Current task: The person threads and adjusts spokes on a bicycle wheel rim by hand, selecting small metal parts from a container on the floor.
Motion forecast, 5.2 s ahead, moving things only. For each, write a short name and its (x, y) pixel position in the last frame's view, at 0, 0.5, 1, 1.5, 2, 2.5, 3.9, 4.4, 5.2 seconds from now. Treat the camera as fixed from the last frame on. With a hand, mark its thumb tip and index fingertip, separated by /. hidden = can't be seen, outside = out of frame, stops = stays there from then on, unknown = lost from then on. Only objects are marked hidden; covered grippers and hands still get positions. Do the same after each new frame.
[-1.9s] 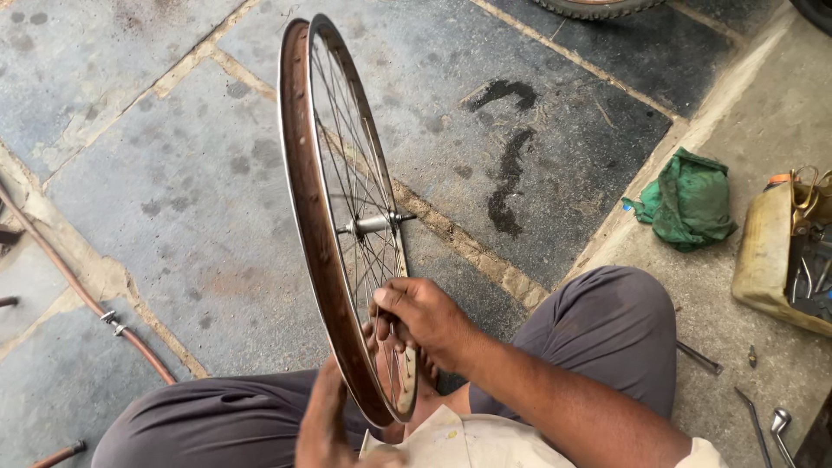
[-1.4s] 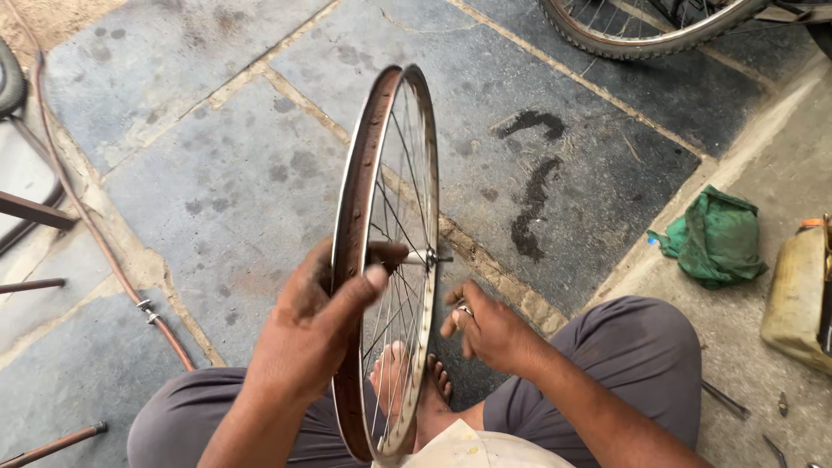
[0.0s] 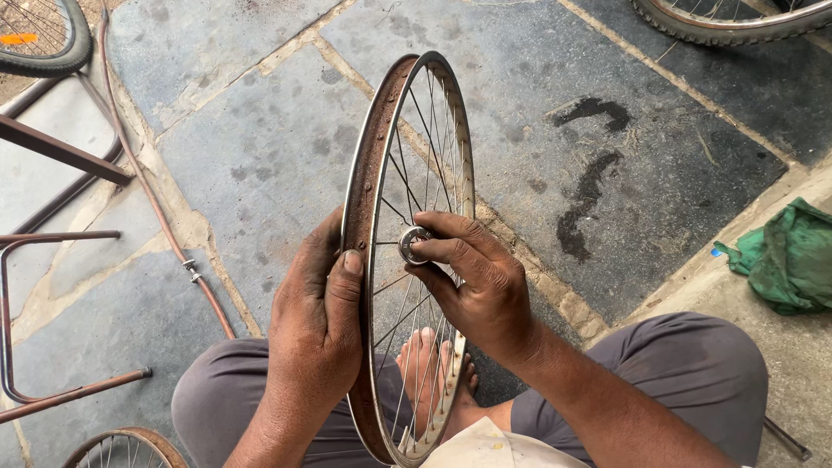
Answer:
rusty spoked bicycle wheel rim: (408, 257) (411, 257) (403, 257) (403, 254) (401, 245) (398, 258) (425, 251) (422, 243) (411, 243)
round silver spoke wrench: (415, 244) (408, 243) (371, 253) (370, 243) (354, 258) (357, 256) (456, 221) (540, 244) (526, 378)
left hand: (351, 255)/(346, 216) (352, 257)/(348, 218) (335, 253)/(334, 216) (335, 254)/(339, 231) (321, 257)/(323, 229) (324, 259)/(324, 218) (415, 262)/(409, 229) (406, 252)/(371, 179) (382, 252)/(355, 190)
right hand: (408, 268)/(417, 248) (398, 267)/(411, 245) (368, 236)/(356, 227) (350, 247)/(373, 244) (333, 274)/(345, 223) (360, 233)/(350, 267) (480, 204)/(437, 228) (534, 232)/(539, 239) (472, 263)/(474, 244)

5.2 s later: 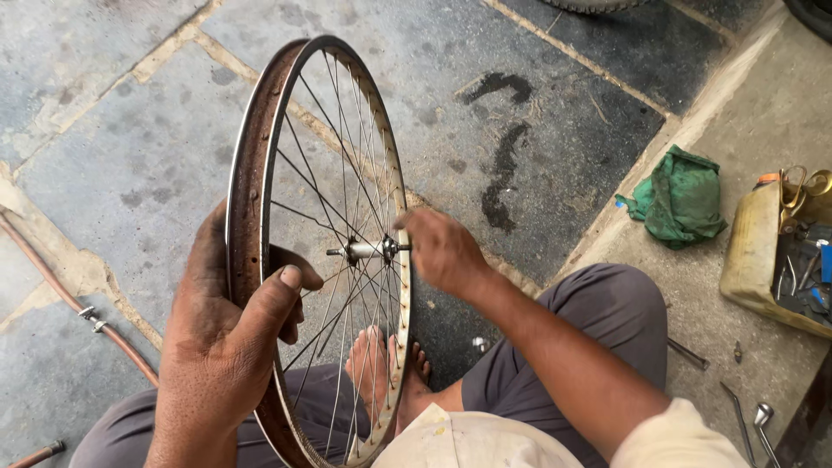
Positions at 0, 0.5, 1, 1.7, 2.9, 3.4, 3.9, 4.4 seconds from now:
rusty spoked bicycle wheel rim: (322, 251) (320, 278) (328, 275) (316, 271) (300, 277) (328, 266) (325, 272) (316, 273)
round silver spoke wrench: (480, 344) (480, 344) (480, 344) (480, 344) (480, 344) (480, 344) (458, 309) (438, 277)
thin loose metal spoke: hidden hidden hidden (378, 245) (482, 186) hidden hidden hidden
left hand: (289, 268)/(249, 204) (296, 306)/(249, 236) (231, 260)/(253, 239) (304, 264)/(305, 257) (342, 301)/(326, 261) (373, 277)/(362, 261) (372, 273)/(366, 257) (359, 284)/(358, 271)
right hand: (404, 254)/(403, 235) (354, 258)/(360, 255) (334, 234)/(335, 226) (374, 248)/(357, 226) (500, 217)/(511, 198) (515, 332)/(510, 318) (463, 375)/(469, 374) (454, 278)/(444, 274)

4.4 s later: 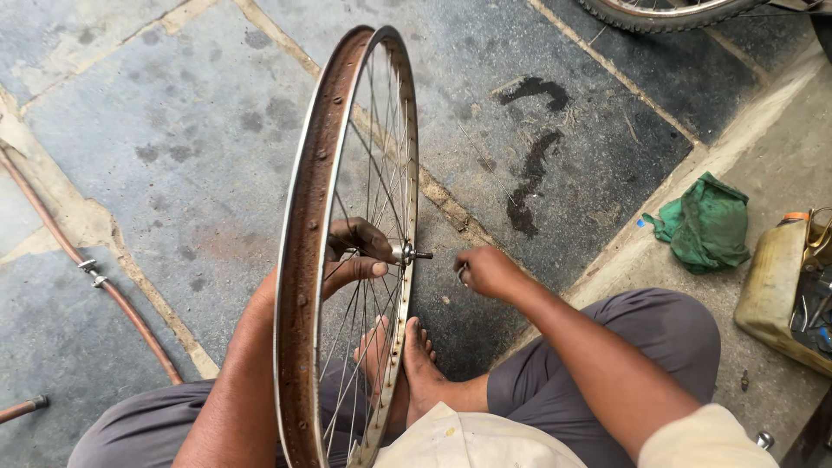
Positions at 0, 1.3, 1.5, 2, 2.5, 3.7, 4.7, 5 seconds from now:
rusty spoked bicycle wheel rim: (348, 252) (338, 270) (339, 269) (335, 263) (336, 262) (332, 267) (345, 263) (340, 269)
round silver spoke wrench: (463, 272) (355, 233) (344, 233) (297, 225) (296, 231) (301, 232) (345, 223) (345, 236)
left hand: (393, 269)/(389, 255) (273, 208)/(293, 212) (278, 214)/(293, 206) (262, 211)/(282, 202) (261, 211)/(276, 195) (258, 219)/(259, 179) (303, 232)/(273, 170) (308, 234)/(281, 173)
right hand: (468, 276)/(457, 271) (344, 265)/(360, 237) (327, 263)/(349, 243) (288, 256)/(306, 235) (298, 244)/(306, 225) (316, 202)/(300, 243) (323, 225)/(334, 203) (340, 249)/(345, 227)

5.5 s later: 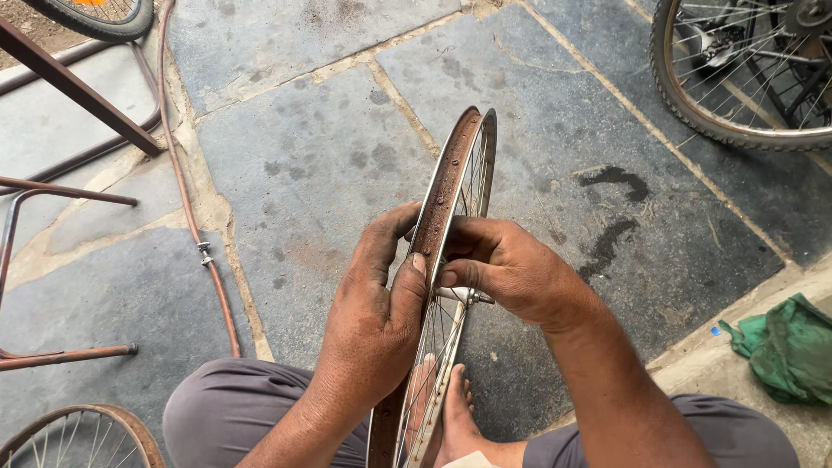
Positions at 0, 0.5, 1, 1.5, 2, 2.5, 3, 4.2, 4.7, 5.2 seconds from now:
left hand: (416, 260)/(411, 209) (438, 260)/(434, 204) (439, 260)/(435, 208) (433, 261)/(433, 214) (444, 255)/(444, 207) (432, 250)/(429, 205) (431, 263)/(421, 205) (414, 255)/(411, 208) stops
right hand: (445, 270)/(424, 245) (428, 251)/(445, 240) (438, 251)/(462, 243) (462, 270)/(442, 246) (438, 236)/(453, 225) (425, 239)/(432, 236) (435, 253)/(451, 235) (435, 264)/(444, 249) (448, 232)/(424, 238) (441, 244)/(421, 236)

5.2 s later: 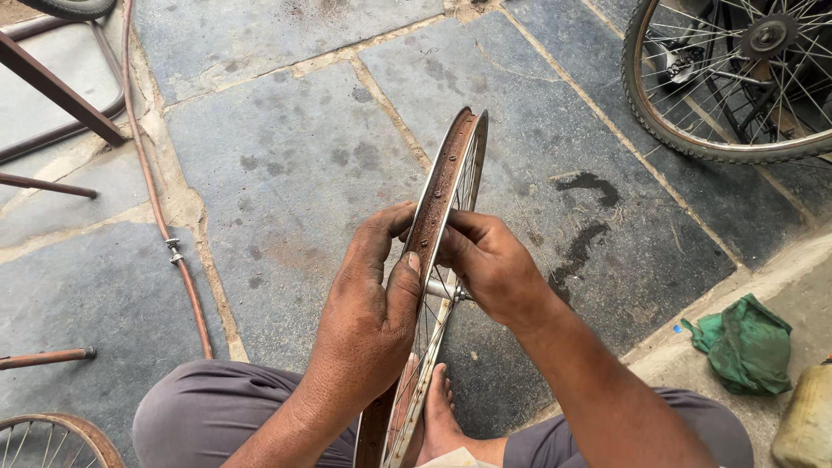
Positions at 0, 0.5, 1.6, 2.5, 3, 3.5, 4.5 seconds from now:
round silver spoke wrench: hidden hidden hidden (440, 265) (441, 260) (441, 255) (448, 240)
left hand: (411, 259)/(409, 211) (418, 256)/(421, 220) (406, 250)/(406, 215) (411, 255)/(410, 217) (413, 258)/(407, 215) (411, 259)/(409, 217) (431, 357)/(402, 282)
right hand: (433, 243)/(411, 235) (409, 247)/(444, 247) (415, 263)/(426, 251) (435, 236)/(409, 238) (427, 271)/(419, 241) (410, 241)/(446, 254) (449, 243)/(449, 241)

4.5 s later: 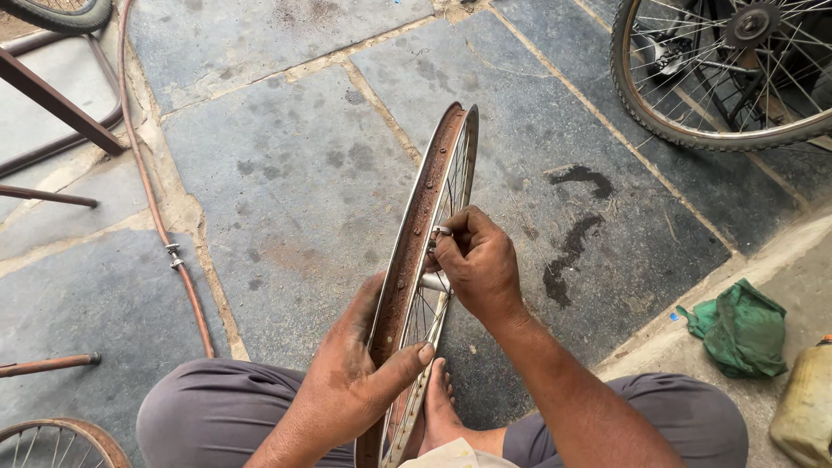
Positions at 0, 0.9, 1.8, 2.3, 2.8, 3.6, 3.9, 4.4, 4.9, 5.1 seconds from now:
rusty spoked bicycle wheel rim: (417, 281) (415, 282) (411, 285) (416, 284) (417, 284) (423, 291) (435, 281) (410, 284) (408, 288) (407, 290)
round silver spoke wrench: (441, 234) (478, 287) (394, 281) (420, 279) (422, 275) (426, 269) (429, 258) (433, 244) (385, 265) (386, 264)
left hand: (424, 346)/(395, 275) (409, 296)/(402, 267) (371, 256)/(372, 225) (380, 261)/(378, 225) (386, 255)/(395, 227) (385, 294)/(384, 254) (415, 429)/(402, 366) (366, 238)/(399, 252) (356, 268)/(349, 218) (360, 270)/(357, 224)
right hand: (441, 237)/(442, 235) (483, 291)/(486, 286) (389, 260)/(369, 257) (385, 261)/(405, 257) (406, 273)/(416, 251) (393, 270)/(407, 246) (433, 264)/(441, 259) (438, 249)/(443, 243) (389, 267)/(387, 252) (389, 259)/(370, 247)

